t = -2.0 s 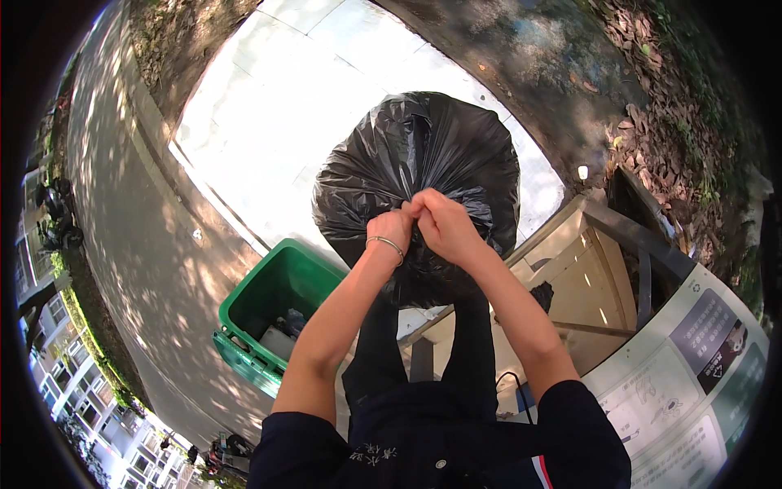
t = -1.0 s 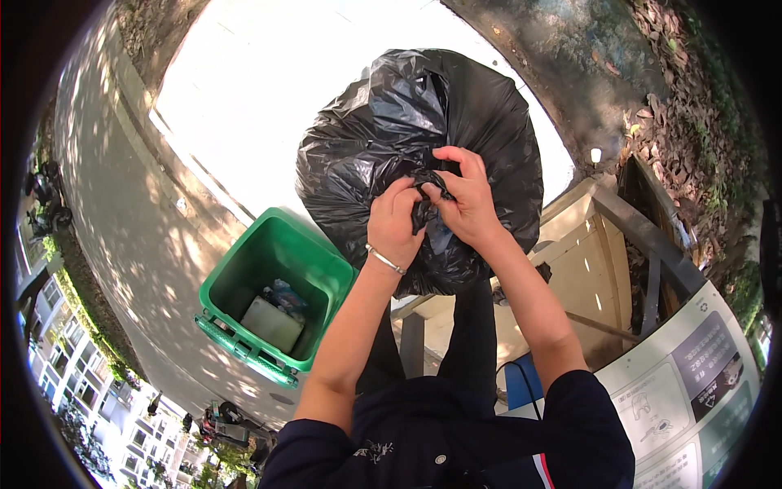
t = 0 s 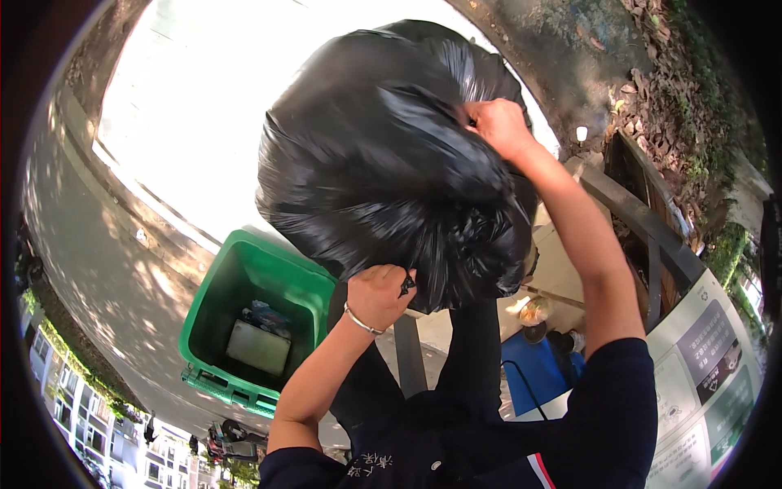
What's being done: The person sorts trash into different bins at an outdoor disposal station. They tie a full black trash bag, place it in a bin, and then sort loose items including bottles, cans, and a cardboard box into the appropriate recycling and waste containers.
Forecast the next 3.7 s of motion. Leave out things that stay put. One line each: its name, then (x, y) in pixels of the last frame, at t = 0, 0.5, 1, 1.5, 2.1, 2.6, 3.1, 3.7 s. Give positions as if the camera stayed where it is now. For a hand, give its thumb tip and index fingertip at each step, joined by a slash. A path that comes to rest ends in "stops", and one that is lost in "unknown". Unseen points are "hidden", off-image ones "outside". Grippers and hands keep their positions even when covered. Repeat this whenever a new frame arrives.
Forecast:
full black trash bag: (398, 165) (413, 165) (412, 163) (412, 164) (409, 163) (409, 167) (402, 175) (380, 180)
bright green wheelie bin: (257, 320) (257, 320) (257, 320) (257, 320) (257, 320) (257, 320) (257, 320) (252, 370)
left hand: (414, 275)/(400, 283) (450, 139)/(460, 165) (431, 179)/(424, 170) (441, 181)/(434, 170) (426, 159)/(441, 150) (415, 188)/(426, 177) (401, 269)/(398, 255) (293, 366)/(272, 375)
right hand: (465, 125)/(474, 120) (488, 166)/(498, 171) (444, 163)/(447, 166) (479, 181)/(475, 167) (432, 151)/(422, 150) (467, 156)/(466, 148) (495, 146)/(499, 127) (550, 246)/(548, 237)

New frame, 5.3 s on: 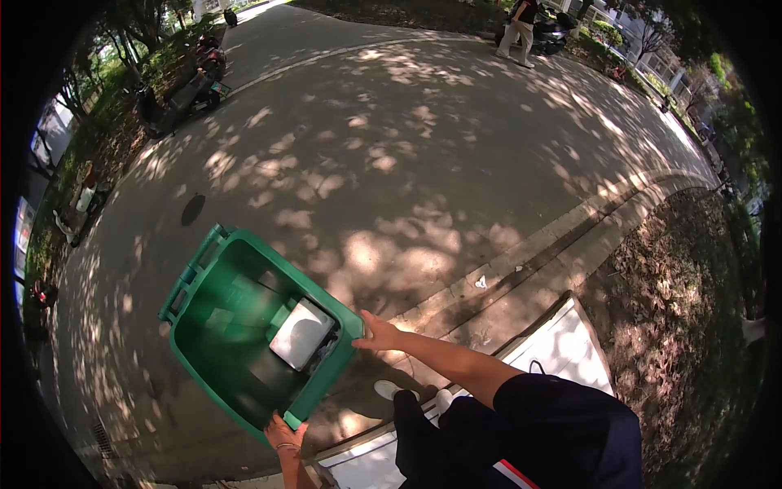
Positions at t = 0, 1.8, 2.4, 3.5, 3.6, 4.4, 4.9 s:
bright green wheelie bin: (260, 333) (158, 269) (141, 313) (133, 382) (134, 388) outside outside
left hand: (305, 427)/(274, 412) (209, 263)/(199, 272) (178, 341)/(186, 351) (171, 416)/(179, 422) (174, 419)/(182, 425) (238, 480)/(241, 483) outside
right hand: (355, 345)/(360, 314) (182, 214)/(183, 210) (136, 273)/(135, 273) (124, 320)/(125, 318) (122, 324)/(123, 323) (132, 462)/(136, 465) outside

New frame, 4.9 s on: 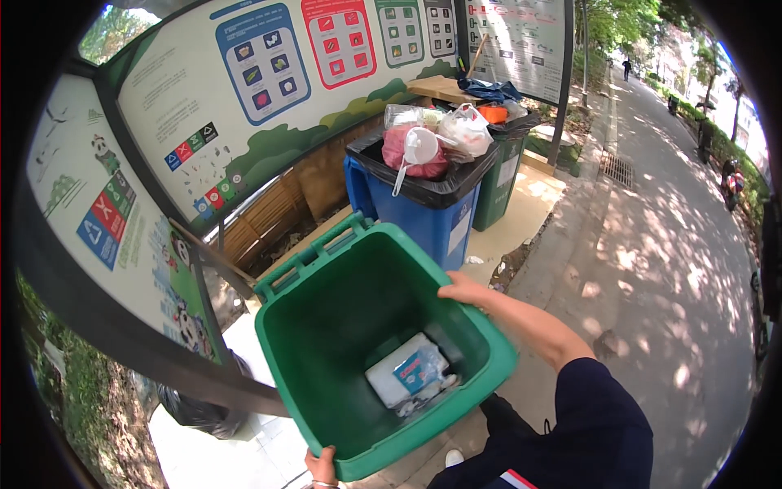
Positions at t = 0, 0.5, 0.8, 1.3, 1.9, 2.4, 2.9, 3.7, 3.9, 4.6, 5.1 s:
bright green wheelie bin: (381, 346) (338, 298) (336, 287) (326, 321) (394, 162) stops
white plastic bag with takeout bowl: (464, 132) (464, 132) (464, 132) (461, 143) (448, 161) (456, 148) (461, 136) stops
clear plastic bottle with green label: (413, 117) (413, 117) (413, 117) (413, 117) (413, 117) (407, 123) (396, 80) (485, 104) (487, 102) (488, 95) (481, 72)
blue plastic mailer bag: (491, 92) (491, 92) (491, 92) (491, 92) (491, 92) (491, 92) (491, 92) (517, 76) (534, 68) (506, 95) (516, 103)
flat cardboard box: (442, 88) (442, 88) (442, 88) (442, 88) (442, 88) (442, 88) (442, 88) (442, 88) (442, 88) (442, 88) (471, 90)
left hand: (329, 446)/(323, 440) (289, 406)/(281, 407) (290, 400)/(280, 406) (286, 403)/(268, 416) (401, 146)/(390, 118) (406, 143)/(397, 122) (391, 93)/(368, 93) (475, 111)/(469, 120) (471, 109)/(473, 116) (471, 101)/(469, 107) (464, 75)/(454, 78)
right hand: (441, 293)/(439, 286) (379, 260)/(385, 256) (376, 249)/(375, 233) (463, 157)/(466, 125) (452, 192)/(446, 163) (473, 179)/(461, 156) (509, 123)/(515, 98) (535, 84)/(534, 78) (540, 80)/(536, 77) (494, 113)/(488, 107) (498, 99)/(495, 100)

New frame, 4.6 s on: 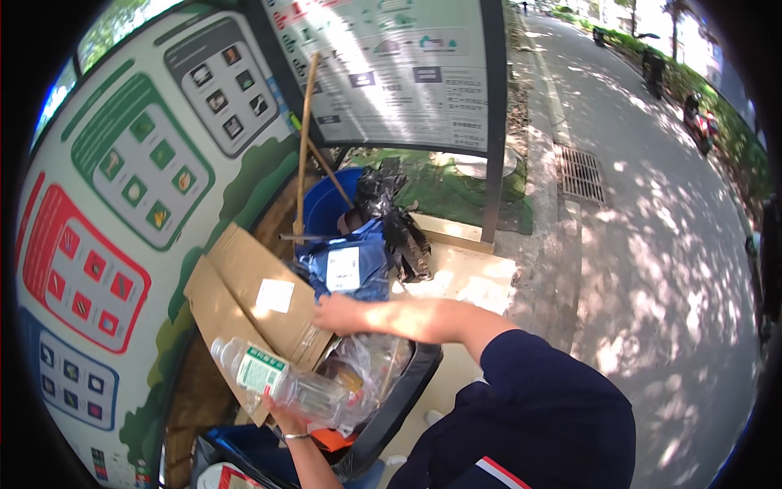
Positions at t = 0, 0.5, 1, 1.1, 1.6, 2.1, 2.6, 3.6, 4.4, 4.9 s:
clear plastic bottle with green label: (283, 381) (220, 406) (230, 282) (258, 305) stops
blue plastic mailer bag: (348, 265) (377, 282) (386, 282) (380, 279) (378, 283) (379, 279) (381, 281) (393, 295) (446, 315) (506, 238)
flat cardboard box: (260, 312) (271, 291) (277, 303) (273, 304) (286, 300) (277, 297) (273, 308) (271, 314) (314, 278) (401, 198)
white foam wrapping sheet: hidden (240, 246) (240, 246) (240, 246) (240, 246) (230, 210) (118, 341) (211, 387) hidden hidden
left hand: (264, 393)/(274, 371) (200, 438)/(198, 404) (258, 307)/(215, 305) (268, 312)/(241, 308) (282, 283)/(252, 252) (251, 262)/(249, 258) (88, 382)/(89, 389) (258, 418)/(265, 435) (306, 395)/(296, 391) (383, 271)/(375, 273)
right hand: (334, 326)/(319, 318) (336, 280)/(332, 274) (372, 307)/(369, 296) (375, 312)/(369, 299) (396, 341)/(376, 318) (400, 335)/(379, 315) (400, 329)/(377, 307) (362, 316)/(368, 296) (412, 289)/(401, 281) (484, 221)/(476, 217)

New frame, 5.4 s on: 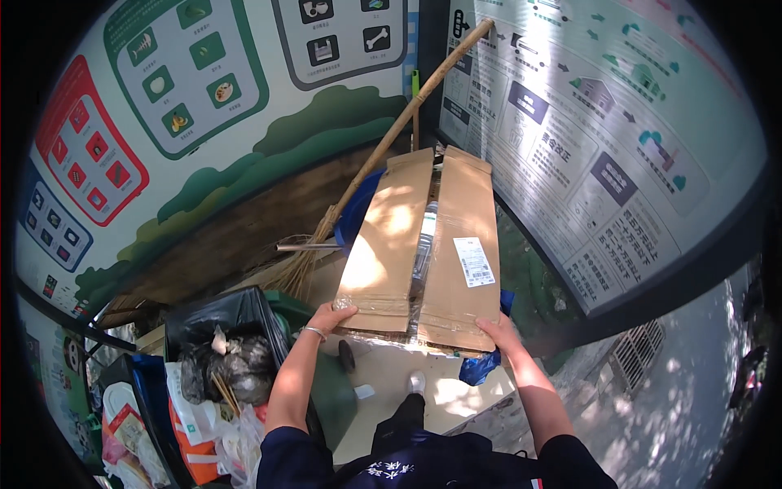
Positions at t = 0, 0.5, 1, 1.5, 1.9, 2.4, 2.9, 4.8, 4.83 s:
blue plastic mailer bag: (485, 357) (489, 296) (388, 247) (196, 353) (230, 421) (241, 404) stops
flat cardboard box: (422, 248) (400, 239) stops
empty black bin liner: (435, 265) (435, 265) (435, 265) (435, 265) (435, 265) (480, 219) (439, 286) outside outside
left hand: (356, 310)/(354, 309) (386, 304)/(373, 297) (416, 293)/(398, 261) (233, 403)/(201, 390) (265, 442)/(252, 429) (271, 441)/(239, 433) (446, 334)/(430, 333) unknown
right hand: (479, 322)/(478, 308) (469, 299)/(480, 281) (421, 240)/(392, 224) (392, 237)/(383, 218) (469, 247)/(480, 253) (500, 251)/(505, 250) (489, 371)/(474, 366) outside outside

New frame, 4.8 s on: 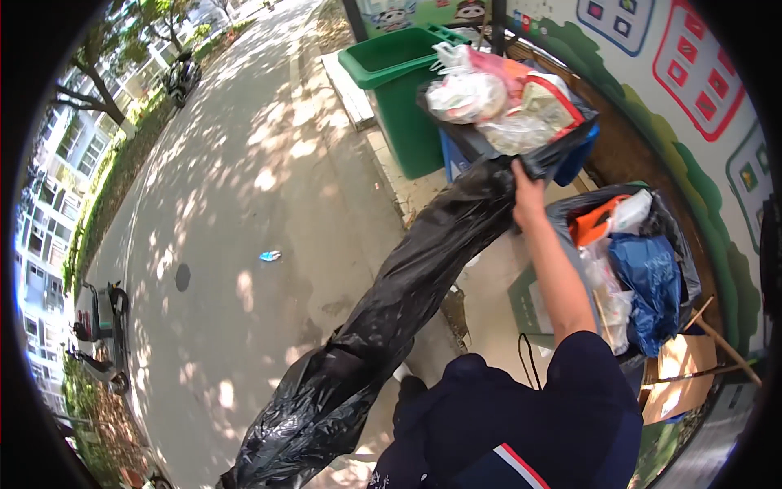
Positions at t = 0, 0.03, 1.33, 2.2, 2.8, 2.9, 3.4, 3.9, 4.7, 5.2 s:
empty black bin liner: (385, 318) (374, 318) (273, 200) (373, 84) (389, 62) (394, 76) (416, 94) (406, 53) (403, 40) (425, 60)
left hand: (247, 441)/(244, 439) (245, 440)/(242, 438) (219, 167)/(219, 161) (369, 94)/(381, 94) (373, 30)/(383, 32) (378, 48)/(382, 51) (383, 101)/(389, 99) (388, 60)/(411, 42) (406, 20)/(402, 15) (433, 51)/(436, 52)
right hand: (503, 167)/(503, 163) (505, 157)/(505, 153) (317, 244)/(310, 233) (356, 115)/(355, 118) (404, 145)/(399, 138) (411, 147)/(409, 140) (442, 72)/(447, 68) (399, 48)/(411, 46) (414, 66)/(421, 56) (414, 84)/(422, 75)

